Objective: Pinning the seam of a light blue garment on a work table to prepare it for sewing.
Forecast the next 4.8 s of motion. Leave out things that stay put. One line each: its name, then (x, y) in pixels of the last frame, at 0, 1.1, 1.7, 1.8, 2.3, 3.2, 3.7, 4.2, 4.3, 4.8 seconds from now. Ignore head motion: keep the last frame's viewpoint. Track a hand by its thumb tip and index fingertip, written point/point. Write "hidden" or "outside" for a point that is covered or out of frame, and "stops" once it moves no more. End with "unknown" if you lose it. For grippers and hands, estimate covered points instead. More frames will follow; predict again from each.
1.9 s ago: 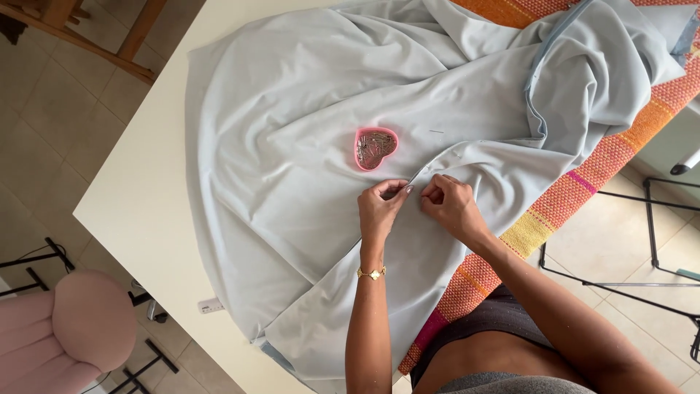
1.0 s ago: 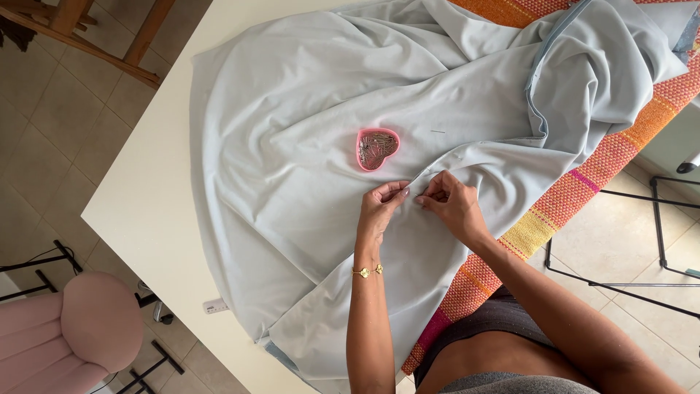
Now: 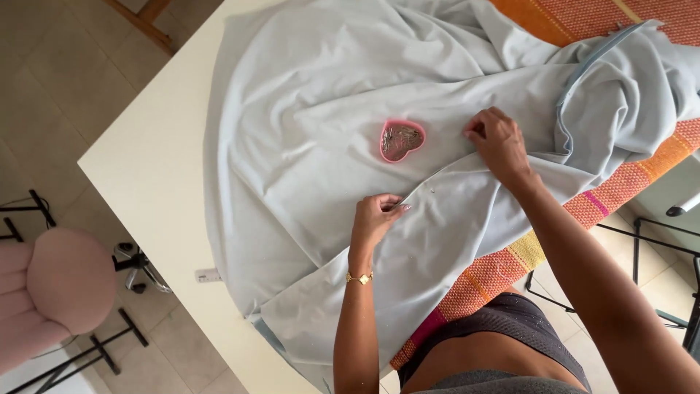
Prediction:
light blue garment: (399, 170) (403, 171) (404, 170) (404, 170) (402, 172) (396, 192) (413, 205) (396, 174) (398, 175) (394, 181)
metal sewing pin: (466, 135) (410, 207) (406, 211) (407, 212) hidden hidden hidden (416, 201) stops
left hand: (408, 208)/(405, 203) (405, 201)/(406, 197) (403, 201)/(404, 198) (401, 201)/(402, 197) (400, 206)/(398, 200) (340, 367)/(331, 361) outside (327, 278)/(317, 278) (339, 266)/(324, 267) (400, 227)/(387, 219)
right hand: (467, 136)/(469, 133) (416, 216)/(416, 211) (411, 217)/(418, 212) (411, 217)/(419, 213) (417, 199)/(430, 189) (600, 214)/(593, 206) (681, 141)/(665, 138) (465, 155)/(477, 148) (456, 148)/(461, 136) (412, 140)/(405, 132)

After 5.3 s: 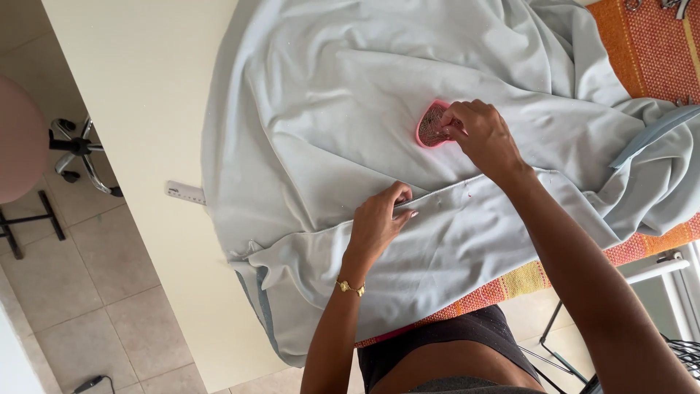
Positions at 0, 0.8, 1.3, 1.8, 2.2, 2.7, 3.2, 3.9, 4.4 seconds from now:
metal sewing pin: (444, 130) (454, 149) (417, 210) (419, 217) stops
left hand: (413, 216)/(410, 200) (412, 207)/(407, 204) (417, 207)/(414, 204) (415, 204)/(416, 204) (419, 206)/(422, 207) (416, 198)/(418, 201) (420, 205)/(421, 207) (417, 196)/(420, 196) (420, 198)/(421, 199)
right hand: (447, 131)/(447, 124) (453, 151)/(451, 143) (426, 217)/(424, 213) (421, 225)/(434, 207) (419, 221)/(434, 206) (421, 223)/(436, 210) (419, 222)/(437, 212) (421, 222)/(441, 221) (422, 219)/(425, 216)

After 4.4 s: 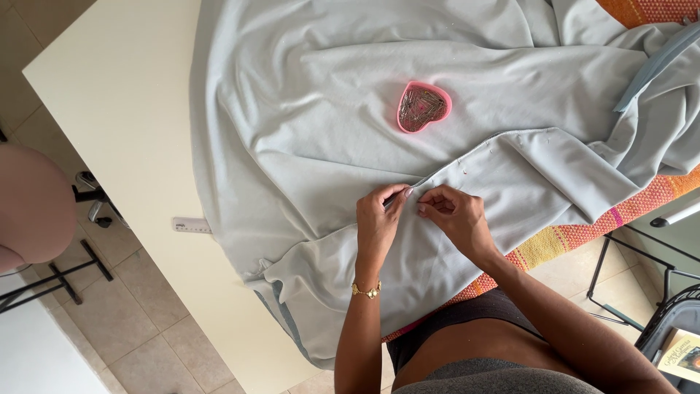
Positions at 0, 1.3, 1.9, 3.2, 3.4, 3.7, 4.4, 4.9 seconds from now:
left hand: (410, 188)/(413, 188) (408, 192)/(411, 190) (407, 202)/(408, 187) (304, 269)/(299, 261) (390, 228)/(381, 217) (396, 219)/(393, 216) (397, 217)/(389, 223) (397, 217)/(389, 222)
right hand: (420, 207)/(423, 203) (417, 211)/(428, 209) (426, 198)/(439, 186) (446, 188)/(452, 186) (442, 194)/(443, 184) (441, 190)/(445, 184) (444, 188)/(451, 186) (443, 187)/(451, 184)

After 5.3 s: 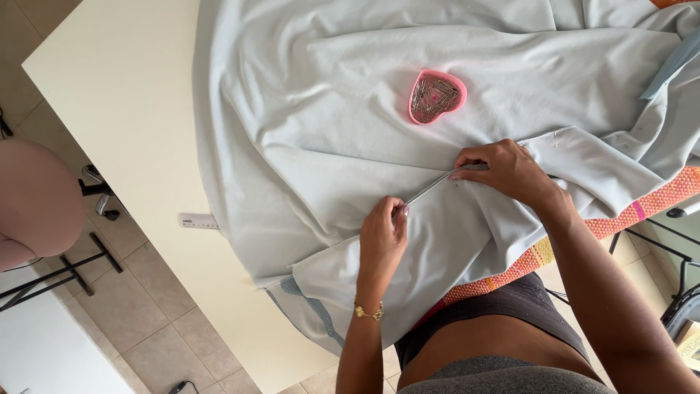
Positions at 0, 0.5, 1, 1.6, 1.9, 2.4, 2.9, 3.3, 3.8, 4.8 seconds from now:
metal sewing pin: hidden hidden hidden (435, 95) (442, 103) (420, 208) stops
left hand: (403, 208)/(402, 208) (397, 206)/(400, 213) (399, 206)/(403, 212) (398, 207)/(401, 213) (398, 206)/(400, 212) (397, 204)/(402, 208) (410, 196)/(406, 200) (409, 195)/(412, 196) (415, 202)/(420, 201) (411, 199)/(414, 197)
right hand: (455, 178)/(462, 174) (454, 165)/(457, 159) (438, 97)/(436, 87) (445, 102)/(440, 96) (439, 121)/(439, 110) (422, 209)/(422, 203) (423, 215)/(424, 210) (422, 214)/(424, 212) (417, 213)/(423, 210) (416, 214)/(422, 210)

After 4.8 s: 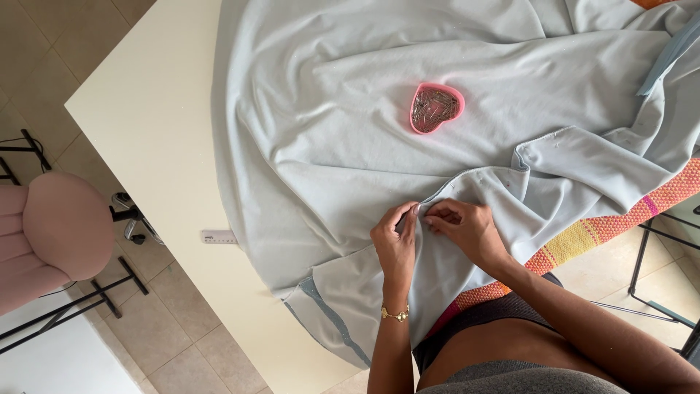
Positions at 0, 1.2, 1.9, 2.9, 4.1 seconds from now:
metal sewing pin: (423, 217) (423, 219) (422, 220) (423, 220) (476, 134)
right hand: (423, 220)/(429, 216) (424, 223)/(429, 224) (424, 224)/(430, 226) (426, 224)/(430, 227) (485, 129)/(483, 124)

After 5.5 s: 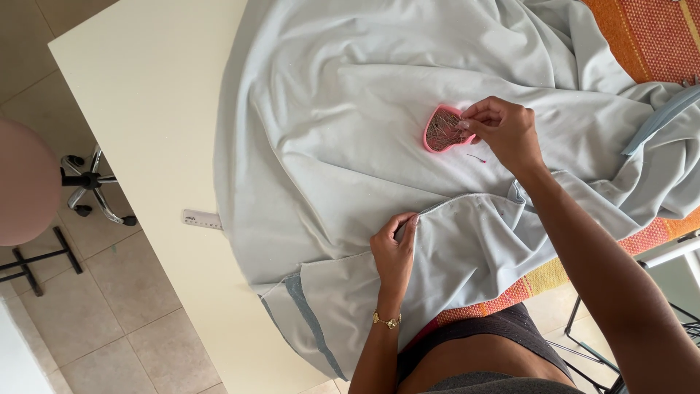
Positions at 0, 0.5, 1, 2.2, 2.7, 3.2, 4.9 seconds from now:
light blue garment: (429, 175) (426, 178) (420, 179) (417, 178) (416, 176) (423, 175) (416, 164)
metal sewing pin: (459, 124) (505, 148) (425, 235) (424, 236) (431, 229) stops
left hand: (413, 216)/(419, 216) (412, 217)/(417, 217) (412, 215)/(418, 214) (414, 218)/(417, 218) (410, 219)/(414, 219) (388, 280)/(380, 271) (280, 390)/(280, 389)
right hand: (467, 125)/(465, 118) (504, 154)/(507, 152) (428, 239)/(430, 241) (418, 239)/(422, 241) (430, 227)/(438, 212) (472, 256)/(470, 251) (466, 113)/(467, 118)

